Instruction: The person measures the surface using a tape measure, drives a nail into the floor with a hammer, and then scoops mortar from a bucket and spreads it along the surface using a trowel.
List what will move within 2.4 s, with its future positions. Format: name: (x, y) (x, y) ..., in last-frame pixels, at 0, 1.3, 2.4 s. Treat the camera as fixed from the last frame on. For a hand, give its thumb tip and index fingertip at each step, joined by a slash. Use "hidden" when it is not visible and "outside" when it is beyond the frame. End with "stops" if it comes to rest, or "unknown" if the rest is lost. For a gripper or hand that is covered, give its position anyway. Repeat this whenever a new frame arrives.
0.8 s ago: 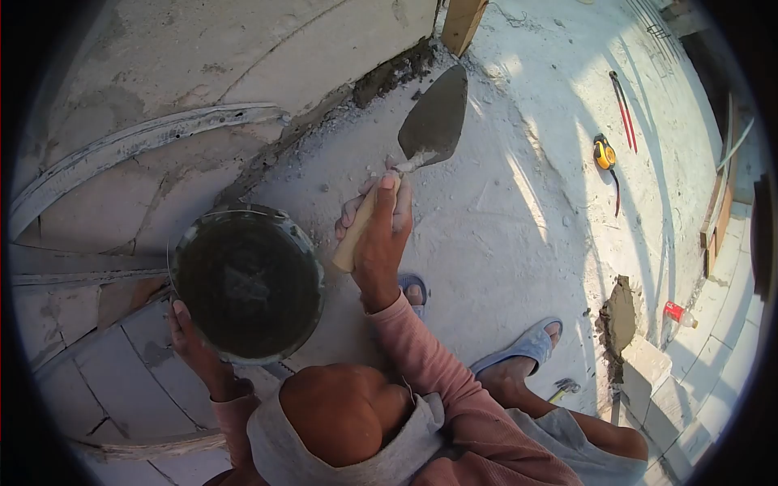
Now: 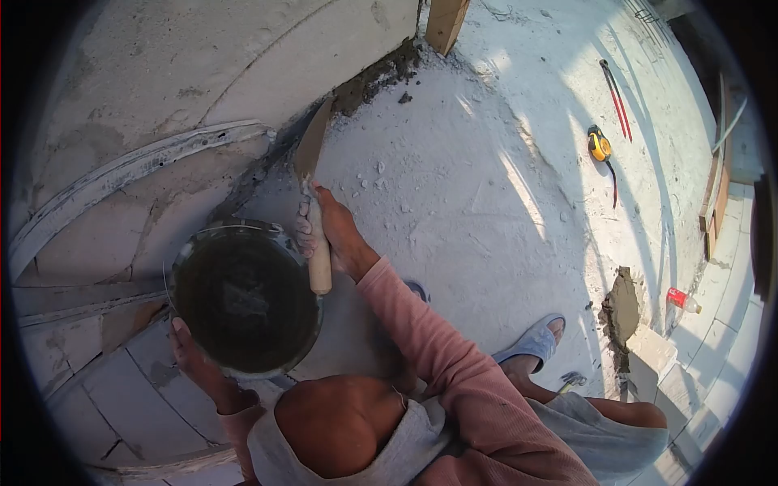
wooden-handled trowel: (311, 194) (381, 133) (326, 133)
left hand: (179, 324)/(184, 314) (190, 338)/(175, 323) (180, 331)/(180, 319)
right hand: (319, 181)/(307, 211) (397, 114)/(382, 131) (332, 123)/(320, 143)

